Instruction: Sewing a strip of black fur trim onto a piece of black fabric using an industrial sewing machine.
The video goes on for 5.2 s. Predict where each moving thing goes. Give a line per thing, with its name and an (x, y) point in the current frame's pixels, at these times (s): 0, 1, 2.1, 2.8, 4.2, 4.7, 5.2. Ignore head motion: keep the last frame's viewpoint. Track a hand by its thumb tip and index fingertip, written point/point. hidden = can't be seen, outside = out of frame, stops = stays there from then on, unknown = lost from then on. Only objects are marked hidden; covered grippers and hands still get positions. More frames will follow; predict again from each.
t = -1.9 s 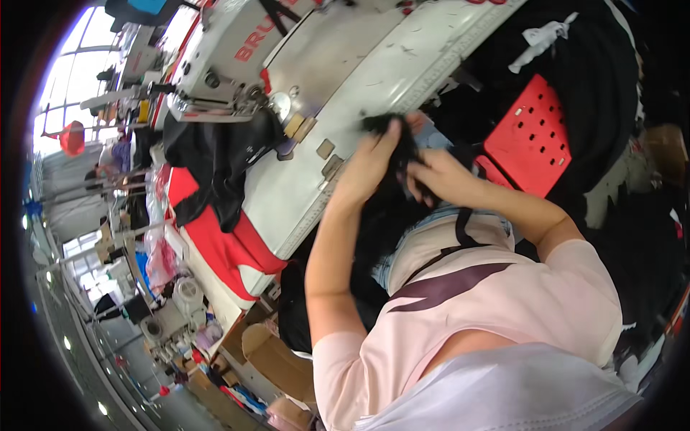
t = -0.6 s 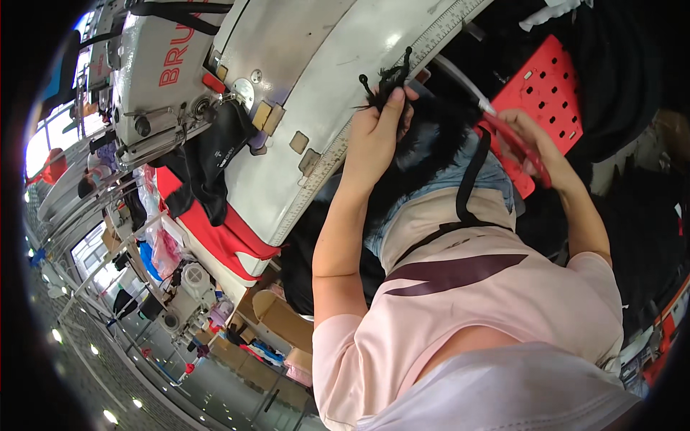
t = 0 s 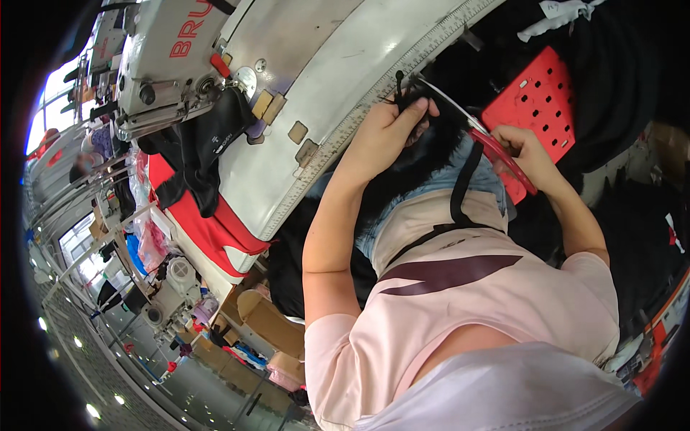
black fur trim strip: (424, 159) (425, 164) (434, 152) (365, 196) (369, 123) (363, 122) (356, 118)
red-handled scissors: (481, 134) (475, 135) (532, 99) outside stops
black fabric garment: (202, 149) (202, 149) (202, 149) (202, 149) (189, 140) stops
left hand: (424, 100)/(432, 116) (418, 113)/(411, 111) (402, 150)/(409, 134) (314, 151)/(316, 139) (271, 100)/(263, 95) (270, 96)/(262, 94) (266, 105)/(262, 94)
right hand: (489, 166)/(485, 148) (484, 181)/(497, 139) (524, 113)/(533, 112) (375, 32)/outside (311, 73)/(299, 66) (289, 80)/(279, 77) (292, 76)/(271, 82)

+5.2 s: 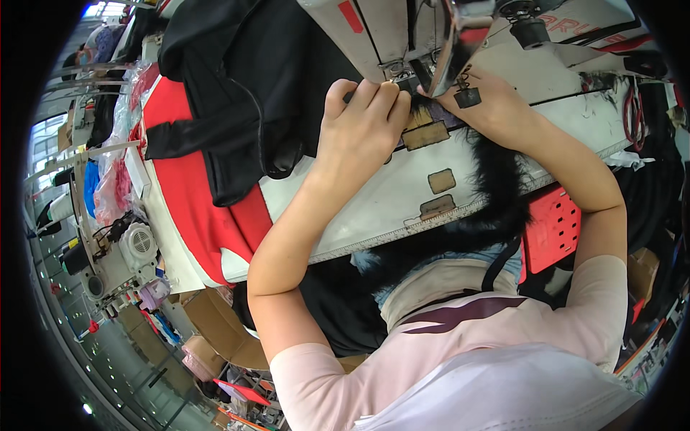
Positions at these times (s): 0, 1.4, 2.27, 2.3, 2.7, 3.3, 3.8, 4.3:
black fur trim strip: (503, 200) (502, 198) (502, 195) (501, 195) (500, 200) (501, 208) (465, 206) (435, 213)
left hand: (390, 113)/(399, 99) (393, 99)/(390, 93) (379, 86)/(374, 89) (381, 87)/(377, 89) (374, 80)/(372, 88) (393, 100)/(391, 95) (405, 108)/(397, 90) (366, 128)/(375, 107)
right hand: (446, 105)/(424, 95) (437, 103)/(426, 91) (418, 80)/(428, 77) (420, 80)/(428, 77) (418, 73)/(415, 68) (456, 107)/(442, 98) (434, 98)/(415, 94) (429, 108)/(410, 95)

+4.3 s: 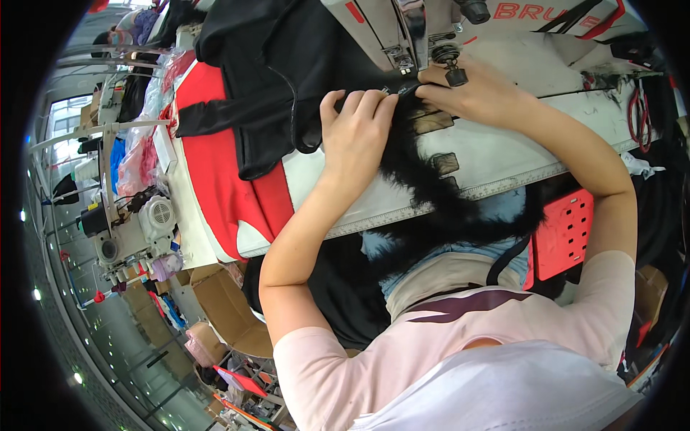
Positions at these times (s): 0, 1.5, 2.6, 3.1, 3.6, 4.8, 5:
black fur trim strip: (442, 197) (434, 203) (432, 200) stops
left hand: (382, 116)/(392, 97) (387, 109)/(401, 94) (386, 94)/(396, 84) (386, 85)/(390, 79) (389, 88)/(392, 86) stops
right hand: (440, 101)/(423, 88) (441, 90)/(434, 78) (441, 86)/(438, 76) (447, 84)/(457, 80) stops

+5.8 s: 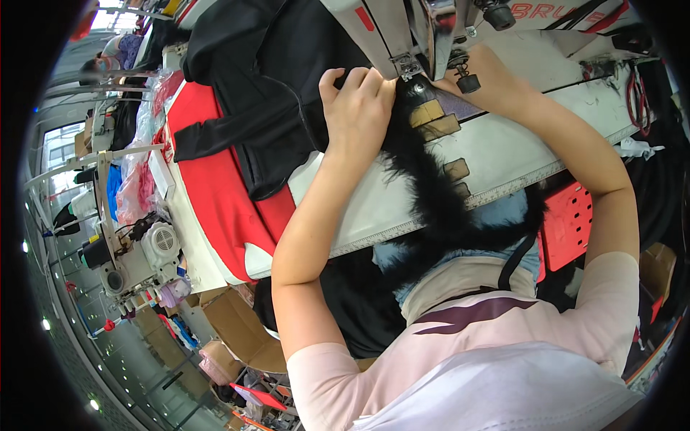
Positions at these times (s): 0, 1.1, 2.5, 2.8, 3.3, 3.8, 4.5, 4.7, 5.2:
black fur trim strip: (438, 205) (435, 211) (433, 206) (432, 207) (433, 202) (431, 204) stops
left hand: (388, 87)/(385, 93) (396, 105)/(398, 92) (393, 90)/(397, 83) (388, 89)/(391, 87) (389, 83)/(387, 86) (397, 101)/(404, 90) (384, 97)/(388, 87) (394, 99)/(394, 94) (391, 101)/(396, 92)
right hand: (436, 84)/(451, 78) (429, 82)/(425, 71) (451, 96)/(451, 75) (449, 95)/(451, 77) (437, 74)/(436, 60) (458, 81)/(466, 60) (447, 96)/(415, 90) (443, 88)/(406, 60) (430, 95)/(432, 83)

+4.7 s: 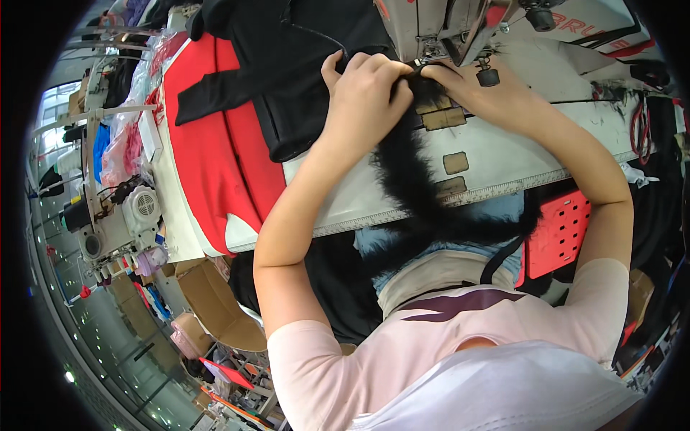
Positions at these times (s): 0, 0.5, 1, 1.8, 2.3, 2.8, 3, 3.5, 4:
black fabric garment: (289, 59) (291, 51) (292, 45) stops
right hand: (454, 82)/(422, 48) (441, 86)/(445, 74) (446, 74)/(457, 70) (461, 89)/(461, 70) (460, 85)/(459, 67) (462, 86)/(462, 74) (459, 86)/(458, 73) (453, 84)/(455, 68) (451, 79)/(457, 72)

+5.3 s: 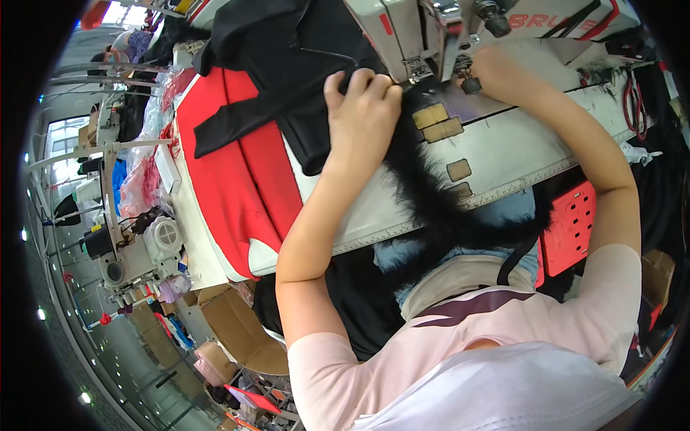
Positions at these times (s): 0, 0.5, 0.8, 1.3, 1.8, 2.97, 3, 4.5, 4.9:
black fabric garment: (291, 71) (301, 70) (301, 76) (296, 76) (294, 75) (299, 67) (299, 65) (306, 58) (292, 61)
left hand: (391, 99)/(392, 96) (390, 98)/(390, 95) (399, 128)/(397, 125) (407, 112)/(412, 97) (413, 110)/(413, 100) (401, 106)/(403, 102) (399, 103)/(401, 99) (403, 106)/(407, 94) (391, 88)/(384, 88)
right hand: (460, 84)/(462, 73) (455, 98)/(441, 87) (444, 114)/(434, 95) (454, 100)/(430, 91) (459, 101)/(436, 86) (446, 99)/(446, 83) (447, 98)/(448, 82) (472, 81)/(473, 67) (453, 100)/(429, 88)

